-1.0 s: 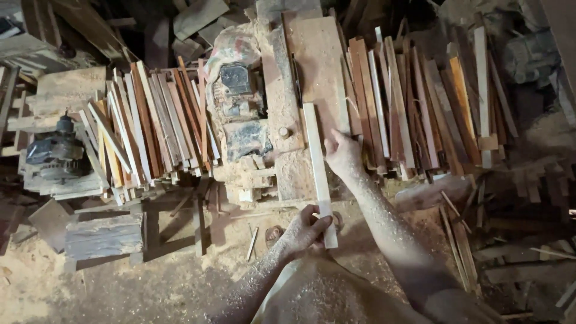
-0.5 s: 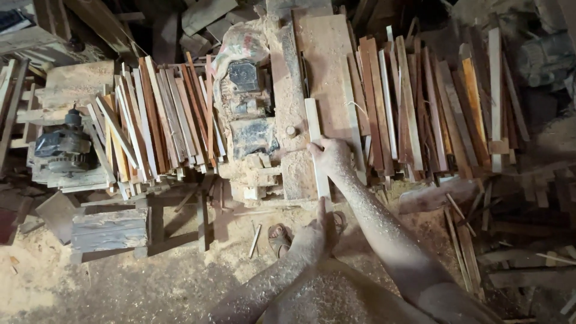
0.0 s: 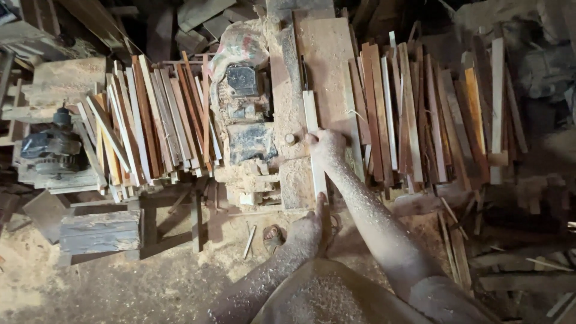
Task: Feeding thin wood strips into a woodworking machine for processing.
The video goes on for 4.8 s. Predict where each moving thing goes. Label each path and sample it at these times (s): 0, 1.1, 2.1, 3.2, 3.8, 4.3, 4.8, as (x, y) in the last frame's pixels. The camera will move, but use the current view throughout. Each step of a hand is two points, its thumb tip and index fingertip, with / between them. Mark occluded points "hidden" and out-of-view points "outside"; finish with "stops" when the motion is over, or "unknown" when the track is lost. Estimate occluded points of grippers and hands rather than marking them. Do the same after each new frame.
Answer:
pale wide wood strip: (315, 147) (310, 100) (340, 183) (318, 153) (312, 122) (312, 105) (310, 94)
left hand: (320, 224)/(322, 194) (310, 174)/(316, 147) (326, 199)/(328, 201) (325, 226)/(322, 197) (328, 207)/(319, 164) (316, 178)/(320, 154) (326, 172)/(315, 133)
right hand: (304, 138)/(308, 137) (314, 132)/(318, 129) (329, 182)/(333, 160) (313, 150)/(320, 146) (313, 126)/(314, 125) (315, 134)/(319, 133) (314, 122)/(318, 122)

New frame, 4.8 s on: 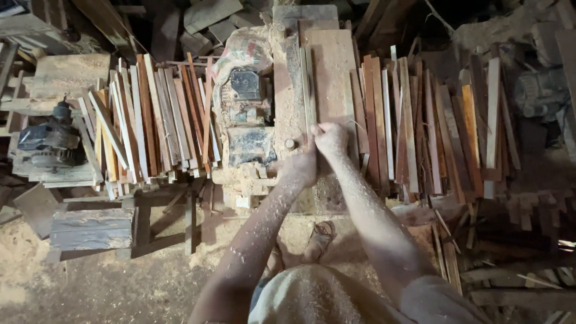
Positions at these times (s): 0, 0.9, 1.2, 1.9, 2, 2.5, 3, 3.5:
pale wide wood strip: (308, 99) (333, 168) (333, 179) (154, 127) (143, 126) (120, 113) stops
thin tan wood strip: (350, 122) (348, 140) (341, 174) (169, 114) (156, 118) (122, 112) hidden hidden
left hand: (319, 176)/(311, 138) (334, 216)/(331, 213) (342, 231)/(337, 226) (177, 173)/(175, 174) (169, 171)/(169, 168) (137, 159)/(130, 147) (247, 161)/(246, 149) (369, 170)/(357, 152)
right hand: (310, 127)/(314, 127) (341, 205)/(348, 204) (333, 231)/(337, 220) (188, 177)/(189, 165) (175, 173)/(178, 162) (141, 166)/(139, 157) (256, 159)/(256, 138) (374, 144)/(384, 140)

